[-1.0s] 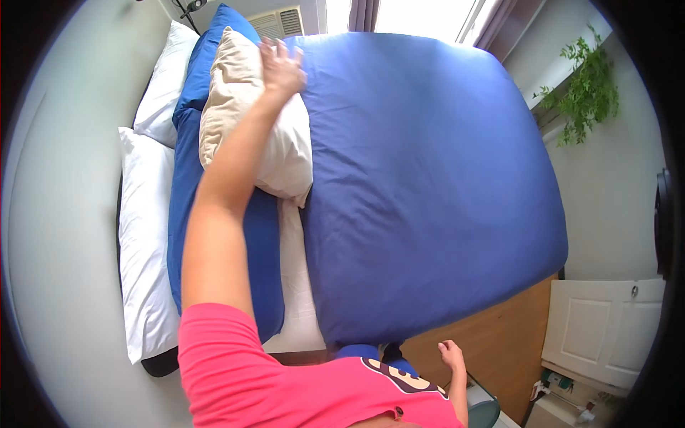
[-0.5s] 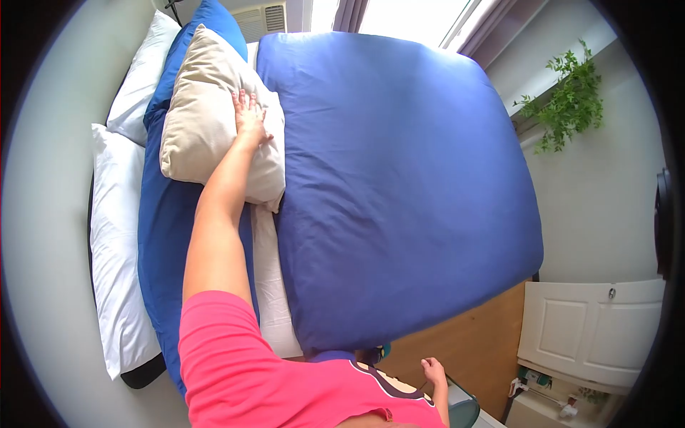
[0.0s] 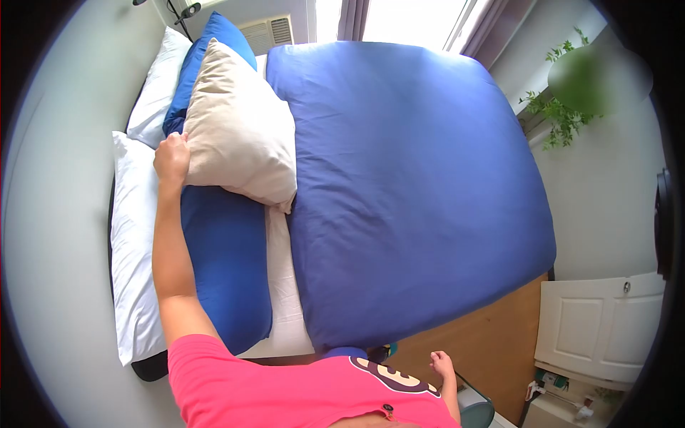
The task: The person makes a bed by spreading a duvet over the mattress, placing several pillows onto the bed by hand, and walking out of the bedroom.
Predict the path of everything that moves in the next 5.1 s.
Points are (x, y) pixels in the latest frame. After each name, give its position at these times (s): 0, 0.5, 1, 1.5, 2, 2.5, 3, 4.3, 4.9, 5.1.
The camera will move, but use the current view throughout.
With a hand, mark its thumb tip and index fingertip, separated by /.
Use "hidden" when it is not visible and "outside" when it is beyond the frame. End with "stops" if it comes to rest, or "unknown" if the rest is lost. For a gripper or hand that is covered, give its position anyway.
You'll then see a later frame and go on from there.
beige throw pillow: (238, 131) (252, 136) (257, 137) (257, 137) hidden hidden hidden hidden hidden hidden
left hand: (187, 135)/(178, 143) (276, 155)/(274, 135) (340, 331)/(339, 317) (436, 319)/(432, 310) (524, 293)/(521, 289) (561, 359)/(560, 357) (562, 367)/(560, 365) unknown
right hand: (432, 353)/(431, 355) (436, 355)/(435, 357) (453, 390)/(450, 393) (492, 409)/(486, 410) (506, 407)/(501, 408) (518, 411)/(515, 412) (546, 426)/(543, 426) unknown

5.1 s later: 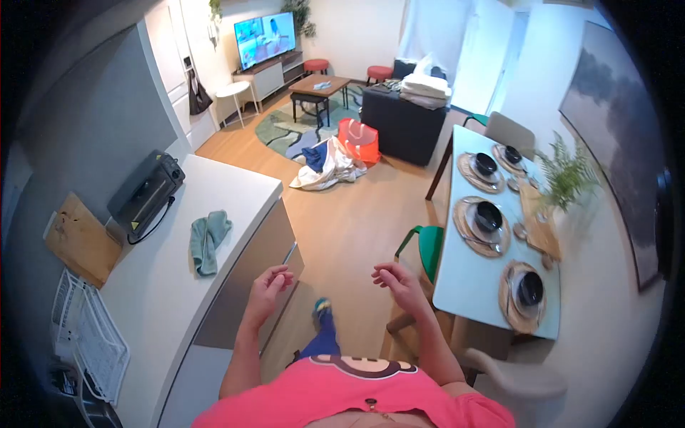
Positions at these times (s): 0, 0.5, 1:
left hand: (283, 274)/(288, 267) (359, 136)/(364, 139) (383, 88)/(386, 89)
right hand: (385, 269)/(377, 266) (408, 153)/(405, 155) (420, 104)/(420, 107)

